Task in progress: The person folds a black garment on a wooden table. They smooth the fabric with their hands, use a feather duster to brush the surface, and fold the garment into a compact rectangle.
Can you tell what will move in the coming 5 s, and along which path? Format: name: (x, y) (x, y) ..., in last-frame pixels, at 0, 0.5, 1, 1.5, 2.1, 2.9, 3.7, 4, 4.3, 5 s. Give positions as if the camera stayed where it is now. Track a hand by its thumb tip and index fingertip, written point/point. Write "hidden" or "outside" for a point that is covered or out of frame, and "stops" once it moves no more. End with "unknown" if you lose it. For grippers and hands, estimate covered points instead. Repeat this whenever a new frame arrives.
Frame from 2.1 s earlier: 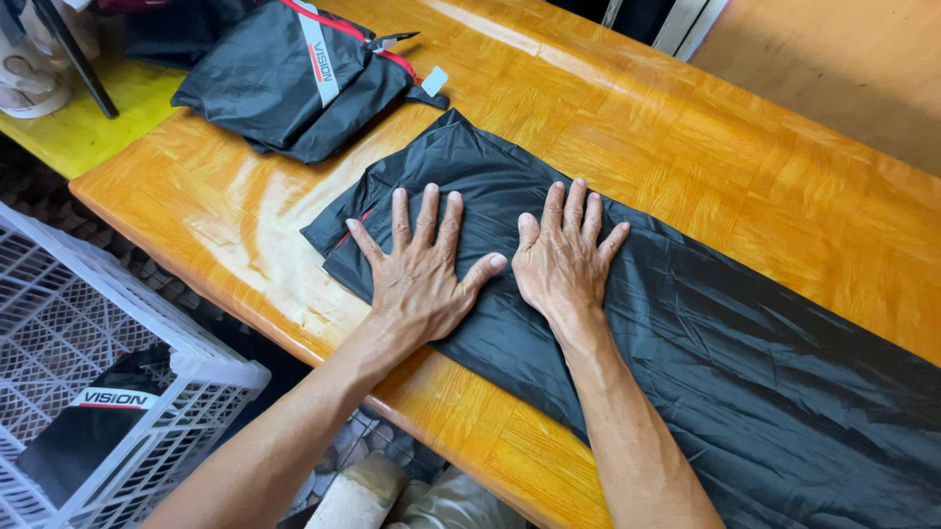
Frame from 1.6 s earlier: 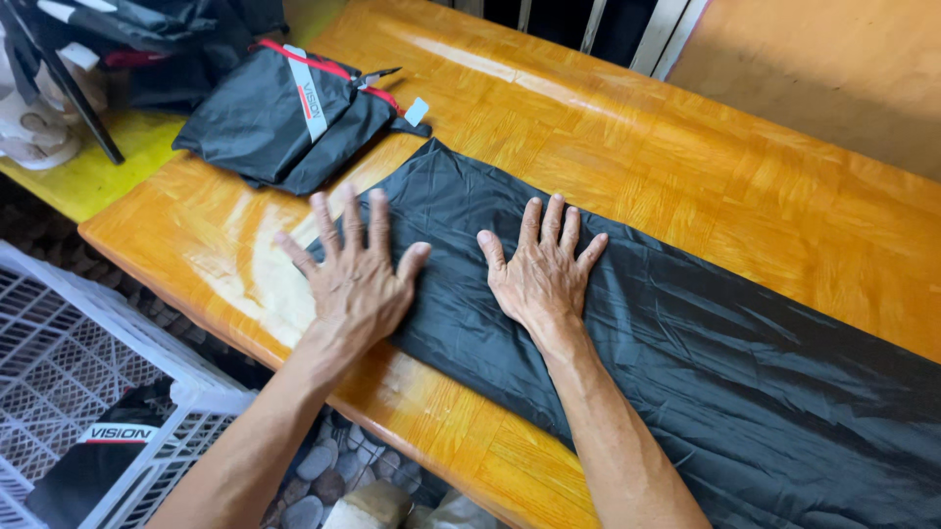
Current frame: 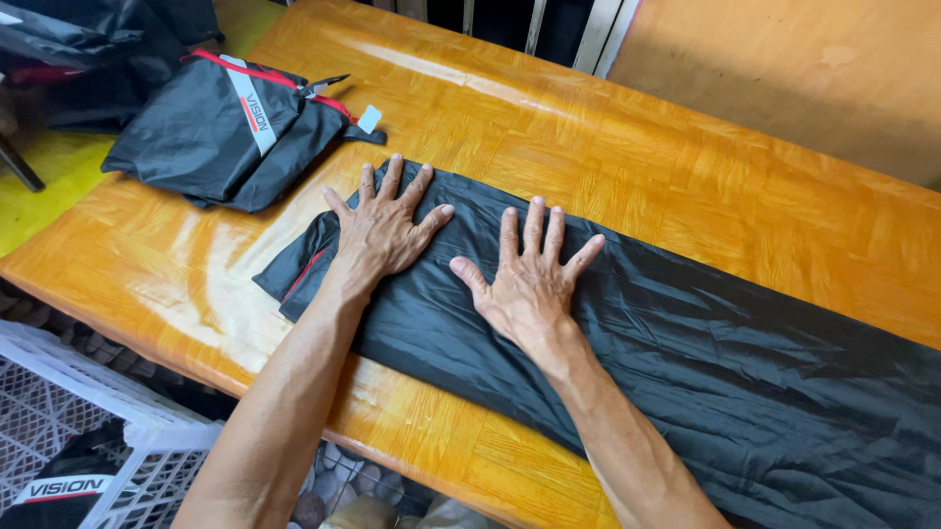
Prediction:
left hand: (451, 202)/(430, 164) (451, 204)/(430, 165) (456, 208)/(432, 167) (525, 246)/(535, 210) (549, 267)/(531, 204) (565, 270)/(546, 204) (553, 274)/(535, 206) stops
right hand: (452, 259)/(505, 213) (398, 326)/(427, 262) (434, 341)/(479, 272) (520, 251)/(548, 220) (581, 275)/(629, 248) (748, 451)/(809, 404) (711, 397)/(760, 338) (525, 300)/(566, 248) (621, 305)/(666, 266) (849, 349)/(909, 344)

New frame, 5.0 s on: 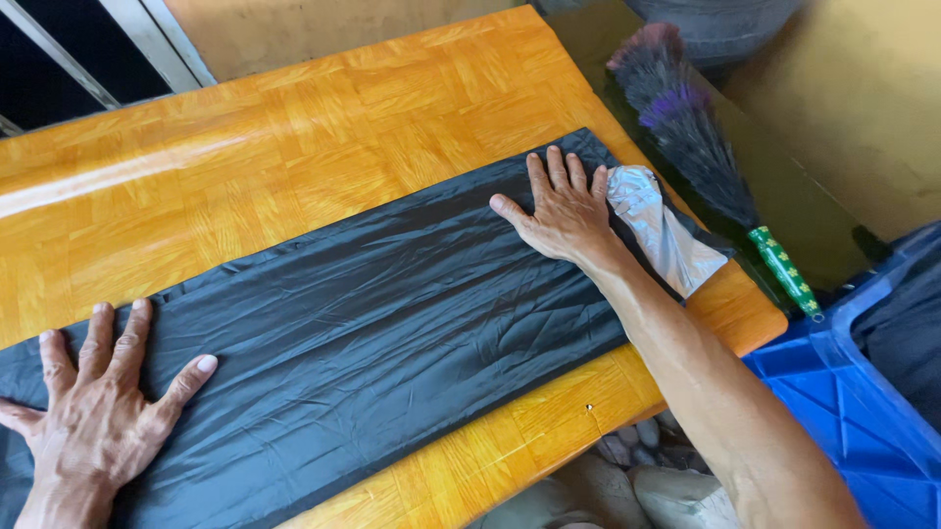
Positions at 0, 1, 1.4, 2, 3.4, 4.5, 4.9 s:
left hand: (207, 354)/(145, 298) (181, 380)/(211, 359) unknown
right hand: (493, 199)/(532, 156) (543, 306)/(571, 217) (568, 355)/(567, 263) (507, 306)/(497, 249) (393, 399)/(376, 329) (466, 352)/(460, 274) (261, 455)/(235, 376)

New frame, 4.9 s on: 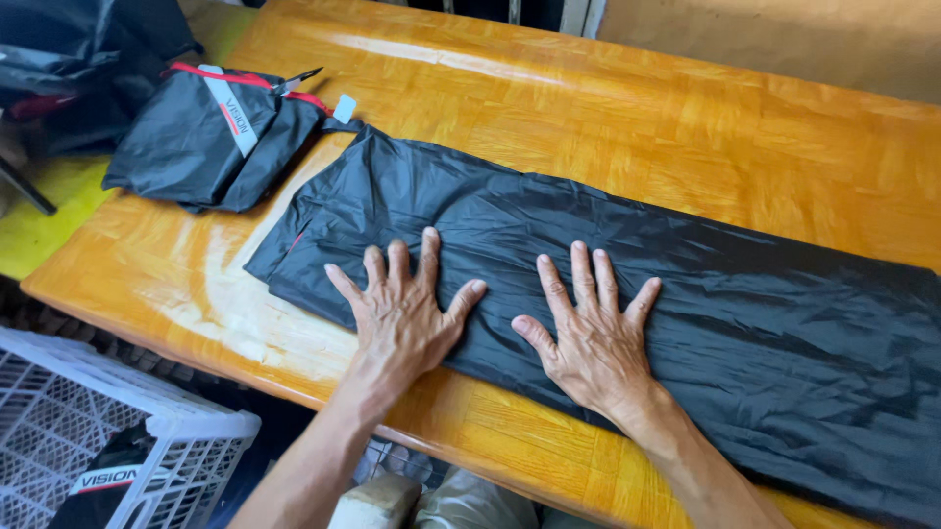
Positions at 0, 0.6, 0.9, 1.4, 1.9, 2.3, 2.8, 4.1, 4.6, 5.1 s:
black garment: (640, 323) (640, 323) (640, 323) (640, 323) (640, 323) (619, 301) (631, 295) (617, 296) (618, 299) (624, 300)
left hand: (482, 285)/(432, 230) (438, 268)/(384, 212) (430, 262)/(383, 210) (398, 247)/(376, 208) (377, 255)/(370, 215) (364, 173)/(362, 177) (368, 137)/(382, 133) (371, 128)/(365, 120) (390, 116)/(373, 125) (393, 133)/(377, 129)
right hand: (518, 324)/(543, 259) (474, 345)/(502, 255) (432, 345)/(445, 256) (355, 195)/(375, 158) (359, 174)/(380, 147) (360, 179)/(377, 146) (359, 180)/(380, 149) (361, 181)/(396, 142) (360, 181)/(394, 140) (369, 183)/(392, 140)

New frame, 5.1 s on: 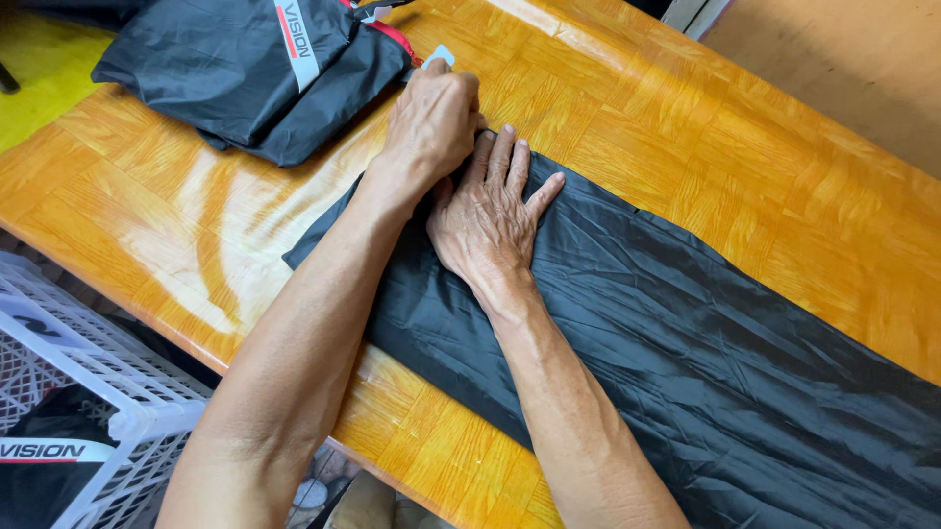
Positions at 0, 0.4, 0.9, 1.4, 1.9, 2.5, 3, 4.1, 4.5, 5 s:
left hand: (480, 120)/(462, 111) (477, 116)/(467, 106) (458, 118)/(446, 93) (458, 113)/(444, 90) (470, 119)/(447, 86) (461, 123)/(450, 85) (459, 110)/(452, 85) (499, 151)/(501, 149) (511, 135)/(471, 118) (454, 228)/(417, 168)
right hand: (445, 181)/(486, 134) (441, 179)/(489, 133) (437, 177)/(486, 136) (435, 178)/(471, 126) (435, 177)/(492, 130) (436, 178)/(484, 124) (436, 179)/(479, 133) (437, 183)/(480, 140) (425, 191)/(476, 137) (434, 181)/(480, 137)

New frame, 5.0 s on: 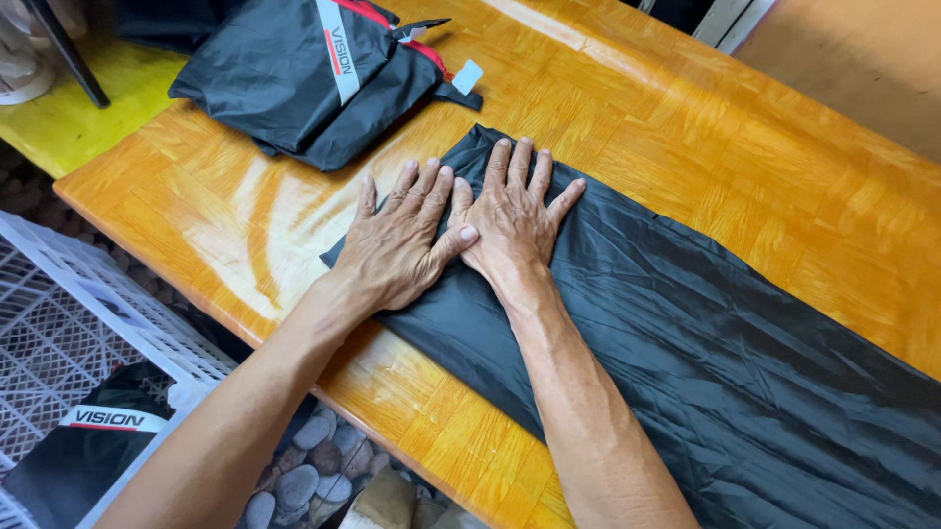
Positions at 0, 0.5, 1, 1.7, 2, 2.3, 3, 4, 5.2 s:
left hand: (478, 227)/(446, 171) (387, 251)/(339, 188) (457, 301)/(404, 234) (338, 241)/(334, 199) (340, 242)/(341, 202) (336, 248)/(331, 214) (481, 271)/(446, 223) (617, 238)/(608, 191) (639, 241)/(628, 191)
right hand: (460, 183)/(505, 143) (459, 181)/(506, 145) (468, 179)/(509, 144) (466, 180)/(510, 144) (466, 178)/(510, 144) (467, 180)/(510, 146) (470, 176)/(511, 143) (590, 266)/(616, 213) (928, 401)/outside

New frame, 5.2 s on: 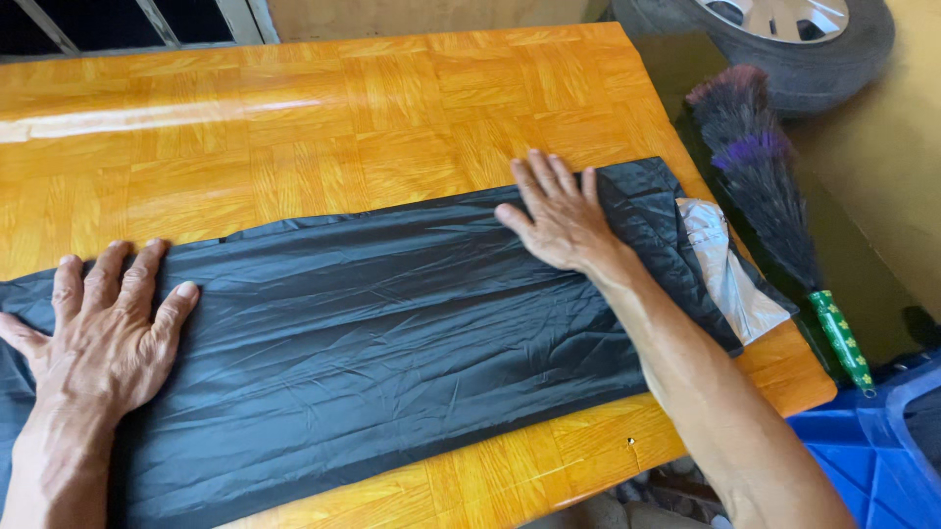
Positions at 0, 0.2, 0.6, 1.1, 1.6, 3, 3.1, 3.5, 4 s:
black garment: (346, 345) (346, 345) (346, 345) (346, 345) (393, 336) (410, 342) (396, 341) (420, 400) (397, 398)
left hand: (191, 282)/(162, 241) (190, 289)/(161, 242) (180, 288)/(160, 247) (200, 283)/(172, 243) (180, 286)/(144, 244) (297, 411)/(284, 373) (310, 424)/(284, 371) (314, 455)/(314, 408) (293, 455)/(301, 413)
right hand: (495, 208)/(512, 161) (469, 226)/(493, 171) (475, 348)/(486, 266) (632, 308)/(646, 251) (300, 255)/(314, 202) (318, 244)/(333, 219) (317, 244)/(327, 225) (351, 415)/(357, 430) (364, 424)/(336, 435)

